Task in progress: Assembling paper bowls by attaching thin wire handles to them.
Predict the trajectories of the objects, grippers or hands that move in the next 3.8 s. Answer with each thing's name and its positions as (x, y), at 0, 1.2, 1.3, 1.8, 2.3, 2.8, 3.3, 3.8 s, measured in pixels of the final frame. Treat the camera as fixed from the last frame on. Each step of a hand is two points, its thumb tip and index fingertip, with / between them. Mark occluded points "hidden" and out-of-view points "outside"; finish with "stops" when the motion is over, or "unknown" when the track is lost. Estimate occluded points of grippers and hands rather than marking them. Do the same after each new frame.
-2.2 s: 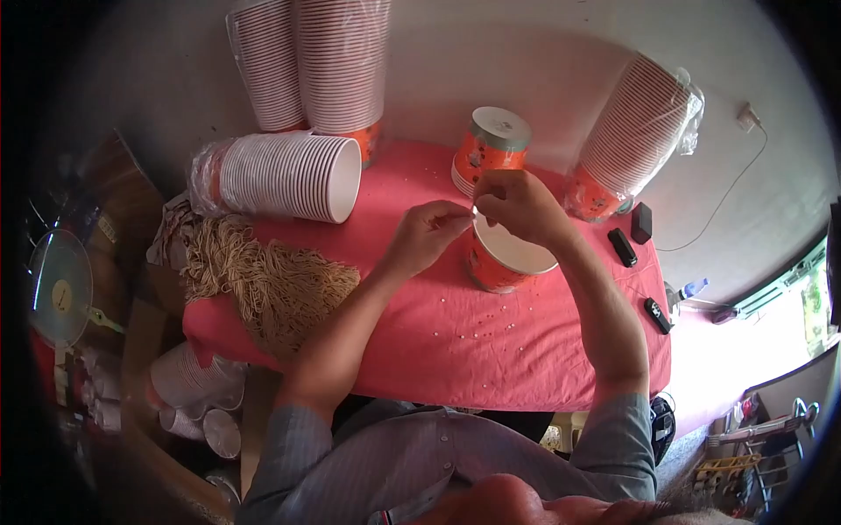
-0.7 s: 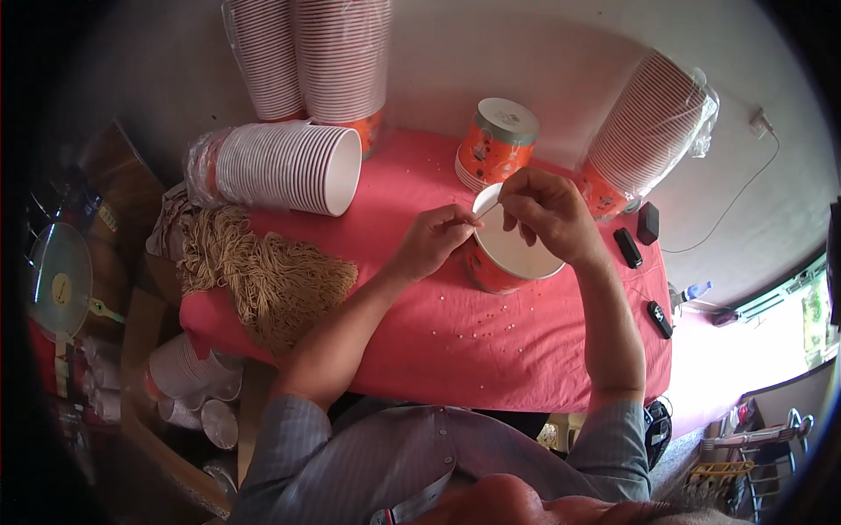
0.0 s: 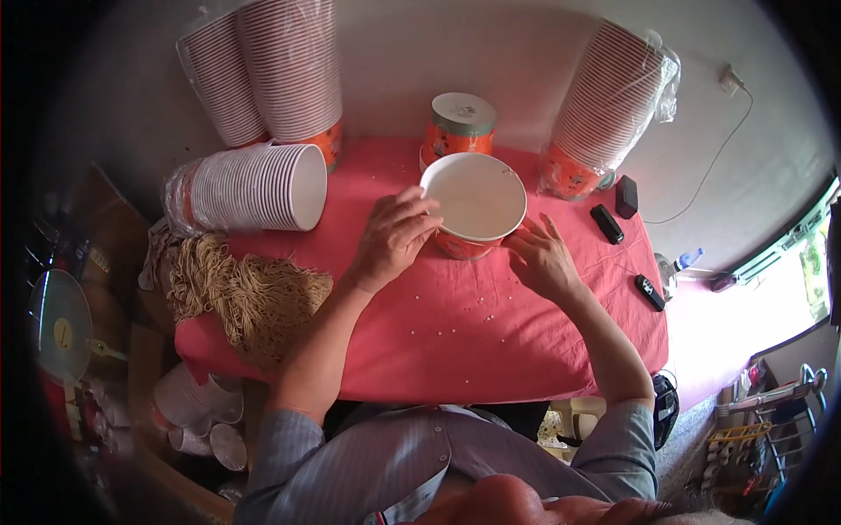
orange paper bowl: (473, 205) (459, 116) (466, 105) (465, 116) (459, 131) stops
thin tan handle cord: (506, 172) (402, 123) (416, 121) (441, 155) (446, 179) (446, 179) hidden hidden
left hand: (434, 225)/(439, 217) (402, 205)/(398, 201) (405, 210)/(400, 208) (405, 210)/(401, 210) (406, 212)/(403, 209) (406, 212)/(403, 209) (406, 213)/(403, 210) (283, 178)/(279, 169)
right hand: (519, 255)/(509, 244) (524, 104)/(507, 124) (521, 84)/(505, 111) (506, 90)/(502, 119) (500, 102)/(493, 133) (496, 108)/(497, 136) (453, 137)/(462, 106) (333, 211)/(333, 202)

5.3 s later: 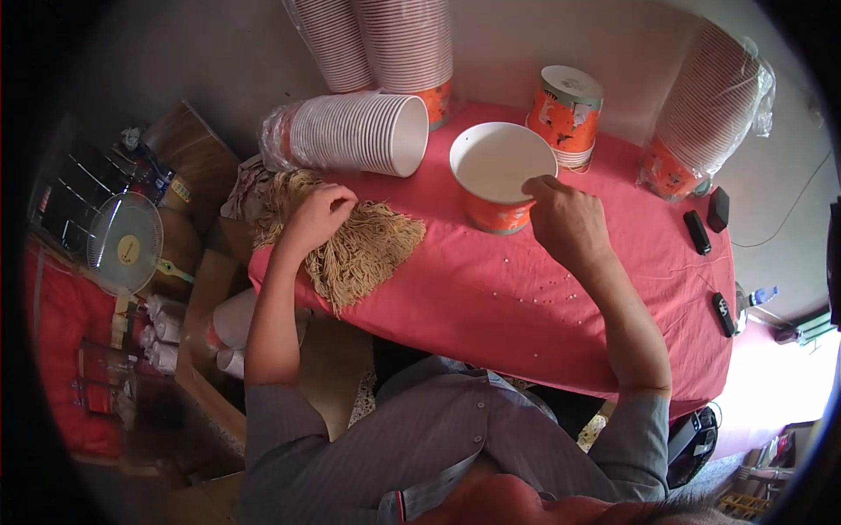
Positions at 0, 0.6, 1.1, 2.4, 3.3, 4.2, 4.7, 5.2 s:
thin tan handle cord: hidden (368, 203) (431, 194) (484, 240) (610, 173) (534, 270) stops
left hand: (352, 202)/(352, 196) (355, 202)/(354, 198) (417, 201)/(416, 199) (481, 236)/(482, 229) (531, 214)/(528, 194) (491, 197)/(484, 196) (496, 199)/(490, 196) (504, 200)/(496, 196)
right hand: (543, 201)/(536, 193) (539, 213)/(532, 200) (482, 254)/(473, 244) (498, 252)/(491, 255) (616, 176)/(606, 182) (526, 187)/(527, 177) (528, 186)/(530, 179) (535, 187)/(538, 181)

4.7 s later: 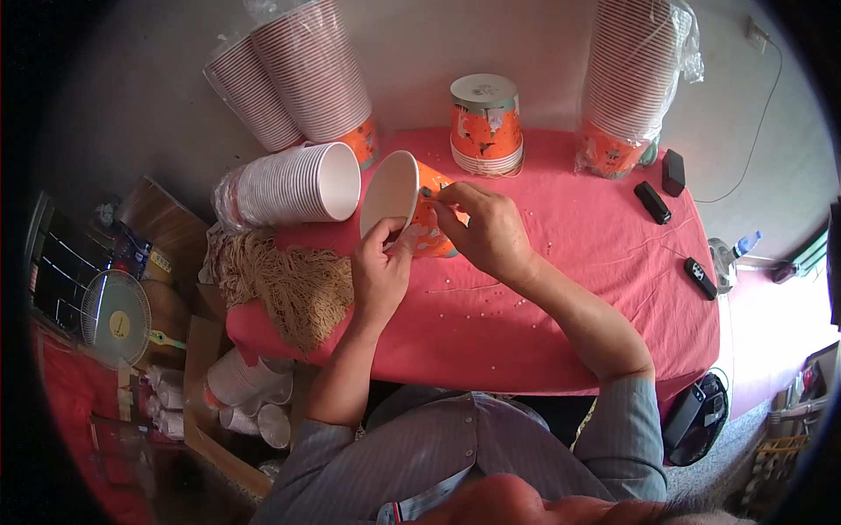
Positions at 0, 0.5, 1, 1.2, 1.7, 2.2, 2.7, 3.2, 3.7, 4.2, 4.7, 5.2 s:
orange paper bowl: (409, 205) (411, 205) (407, 207) (406, 209) (401, 212) (398, 214) (398, 216) (395, 211) (391, 198) (393, 191) (384, 179) (385, 180)
thin tan handle cord: (467, 289) (471, 288) (474, 289) (474, 289) (491, 280) (500, 264) (502, 263) (472, 263) (480, 267) (438, 230) (438, 208) (430, 230)
left hand: (417, 228)/(413, 226) (424, 227)/(417, 224) (424, 227)/(420, 222) (426, 229)/(419, 225) (426, 232)/(422, 225) (430, 215)/(428, 211) (432, 212)/(437, 209) (398, 204)/(396, 196) (427, 260)/(425, 253) (425, 233)/(420, 227) (425, 199)/(431, 205) (418, 208)/(425, 208)
right hand: (443, 208)/(444, 201) (450, 207)/(453, 200) (449, 213)/(453, 206) (449, 212)/(453, 205) (450, 206)/(450, 200) (451, 208)/(453, 204) (450, 212)/(453, 209) (451, 228)/(452, 215) (453, 222)/(453, 229) (438, 233)/(443, 242) (450, 223)/(458, 228) (439, 229)/(440, 240)

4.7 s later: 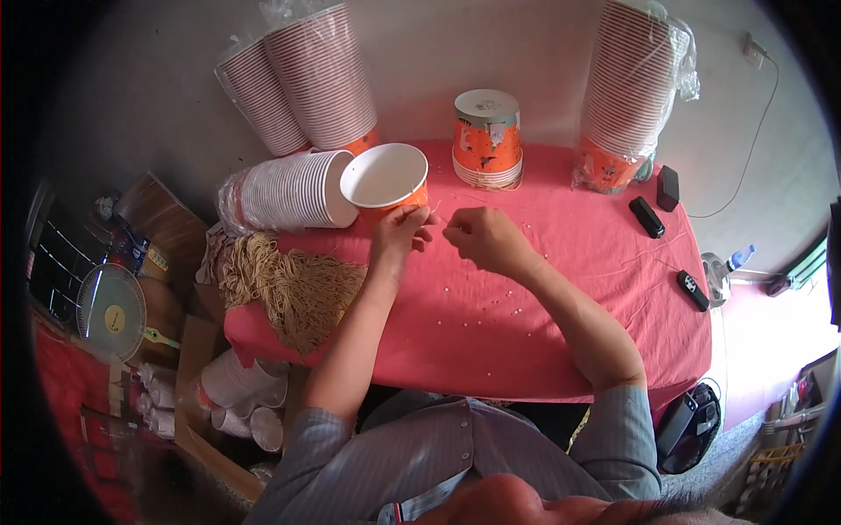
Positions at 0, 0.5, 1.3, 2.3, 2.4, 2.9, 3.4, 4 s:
orange paper bowl: (386, 188) (387, 189) (391, 188) (416, 180) (422, 179) stops
thin tan handle cord: (438, 218) (430, 239) (436, 253) (436, 254) (438, 256) (433, 253) (429, 258) (427, 261)
left hand: (426, 209)/(431, 215) (419, 218)/(425, 218) (432, 225)/(436, 222) (427, 231)/(426, 224) (427, 230)/(426, 222) (421, 224)/(422, 216) (425, 227)/(428, 224) (429, 231)/(437, 232)
right hand: (450, 232)/(457, 238) (438, 239)/(438, 249) (431, 219)/(430, 218) (439, 222)/(429, 214) (439, 224)/(430, 217) stops

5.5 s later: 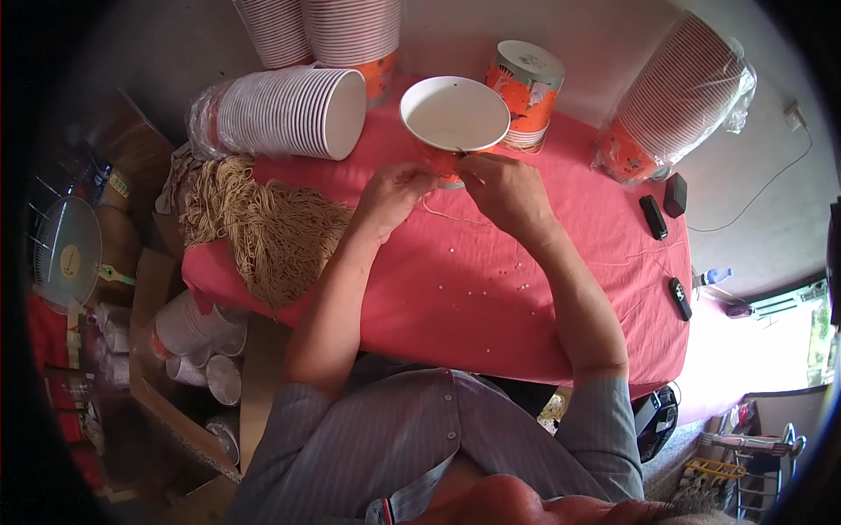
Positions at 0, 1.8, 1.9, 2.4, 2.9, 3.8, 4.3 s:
orange paper bowl: (453, 125) (419, 116) (419, 112) (433, 123) (441, 121) (468, 136) (464, 136)
thin tan handle cord: (434, 211) (445, 207) (446, 207) (446, 210) (441, 187) (502, 208) (495, 198)
left hand: (436, 179)/(442, 179) (444, 178)/(451, 179) (445, 180)/(452, 180) (451, 183)/(456, 185) (437, 167)/(446, 163) (473, 154)/(475, 141) (473, 158)/(474, 148)
right hand: (468, 177)/(461, 168) (472, 175)/(469, 177) (475, 171)/(474, 180) (481, 145)/(473, 147) (449, 200)/(448, 187) (498, 158)/(487, 156) (517, 148)/(502, 153)

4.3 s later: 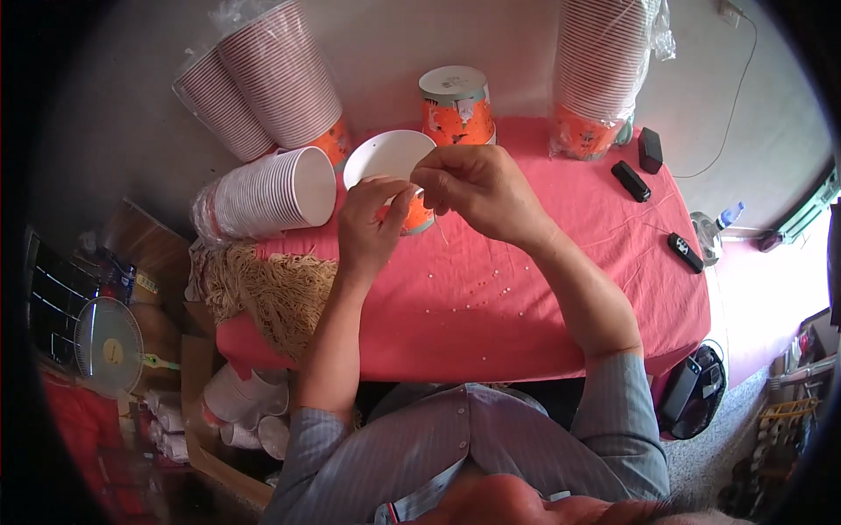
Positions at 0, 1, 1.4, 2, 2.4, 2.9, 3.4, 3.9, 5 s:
orange paper bowl: (393, 177) (394, 174) (394, 174) (400, 177) (407, 181) (442, 205) (448, 222) (448, 222) (451, 210)
thin tan handle cord: (434, 220) (491, 141) (507, 133) (522, 162) (529, 195) (435, 153) (438, 166) (429, 184) (516, 181)
left hand: (411, 192)/(408, 184) (416, 197)/(412, 192) (416, 196)/(412, 190) (402, 198)/(391, 178) (394, 200)/(388, 195) (456, 255)/(463, 238) (402, 195)/(384, 164) (400, 190)/(396, 182) (399, 248)/(400, 206)
right hand: (425, 174)/(420, 181) (575, 110)/(542, 87) (639, 95)/(610, 68) (637, 79)/(619, 62) (528, 100)/(516, 103) (452, 157)/(452, 148) (441, 169)/(443, 160) (430, 186)/(425, 164) (426, 212)/(423, 210)

